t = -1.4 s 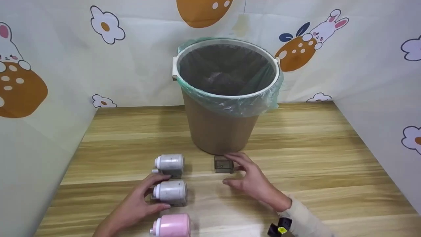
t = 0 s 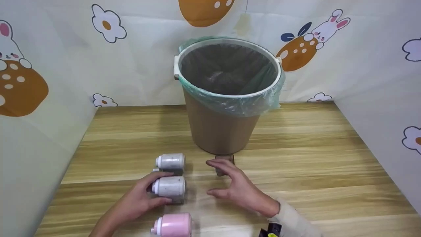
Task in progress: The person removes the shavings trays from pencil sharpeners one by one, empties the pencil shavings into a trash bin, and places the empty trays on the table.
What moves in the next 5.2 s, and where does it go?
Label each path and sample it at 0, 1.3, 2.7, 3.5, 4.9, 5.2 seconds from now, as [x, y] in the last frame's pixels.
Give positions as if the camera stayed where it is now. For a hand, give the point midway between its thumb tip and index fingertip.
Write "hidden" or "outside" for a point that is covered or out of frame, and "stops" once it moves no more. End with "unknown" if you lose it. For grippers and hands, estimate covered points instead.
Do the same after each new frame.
white pencil sharpener: [170, 188] [172, 183] [171, 183] [172, 183] [160, 179] [159, 180]
left hand: [170, 189] [173, 184] [175, 184] [175, 185] [163, 183] [162, 183]
right hand: [204, 179] [188, 186] [177, 188] [180, 188] [196, 179] [197, 181]

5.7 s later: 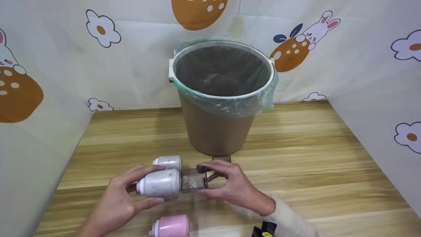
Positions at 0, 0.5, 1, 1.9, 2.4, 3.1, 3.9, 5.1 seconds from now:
white pencil sharpener: [160, 184] [162, 185] [163, 188] [164, 192] stops
translucent gray shavings tray: [193, 180] [198, 177] [211, 173] [225, 167] [229, 164] [235, 158] [245, 148] [257, 115]
left hand: [162, 186] [164, 187] [164, 190] [165, 194] stops
right hand: [196, 181] [200, 178] [212, 174] [227, 169] [231, 166] [236, 160] [246, 150] [261, 116]

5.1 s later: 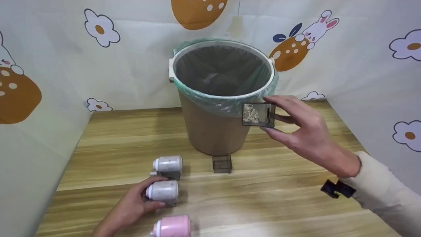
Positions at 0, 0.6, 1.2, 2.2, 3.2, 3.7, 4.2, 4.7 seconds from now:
translucent gray shavings tray: [259, 115] [258, 95] [253, 75] [252, 67] [248, 66] [250, 65] [259, 63] [273, 75]
right hand: [263, 116] [262, 96] [256, 77] [245, 72] [246, 75] [247, 74] [258, 71] [269, 85]

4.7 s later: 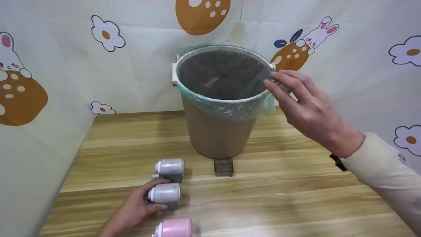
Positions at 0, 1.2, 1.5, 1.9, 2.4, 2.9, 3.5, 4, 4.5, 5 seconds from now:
translucent gray shavings tray: [274, 79] [254, 134] [244, 147] [239, 155] [234, 164] [229, 170] [227, 178] [225, 181] [225, 183] [226, 185]
left hand: [167, 196] [166, 195] [166, 196] [166, 196] [166, 196] [165, 195] [166, 195] [160, 195] [155, 200] [149, 208]
right hand: [270, 89] [257, 136] [247, 150] [242, 158] [236, 166] [233, 173] [230, 180] [229, 183] stops

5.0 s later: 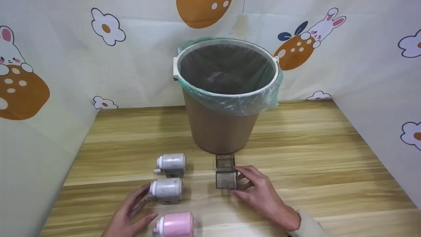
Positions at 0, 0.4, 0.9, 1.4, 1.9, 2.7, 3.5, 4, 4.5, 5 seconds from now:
left hand: [151, 202] [149, 209] [153, 217] [159, 220] [165, 223] [174, 224] [177, 224] stops

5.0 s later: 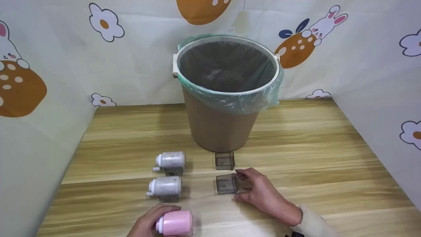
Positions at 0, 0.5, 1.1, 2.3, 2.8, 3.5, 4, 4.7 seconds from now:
pink pencil sharpener: [175, 223] [175, 221] [170, 213] [167, 204] stops
left hand: [177, 225] [176, 223] [171, 214] [171, 206] [168, 206] [169, 203] [168, 204] [171, 206]
right hand: [232, 186] [231, 187] [217, 194] [193, 206] [185, 209] [175, 209] [175, 206] [179, 208]

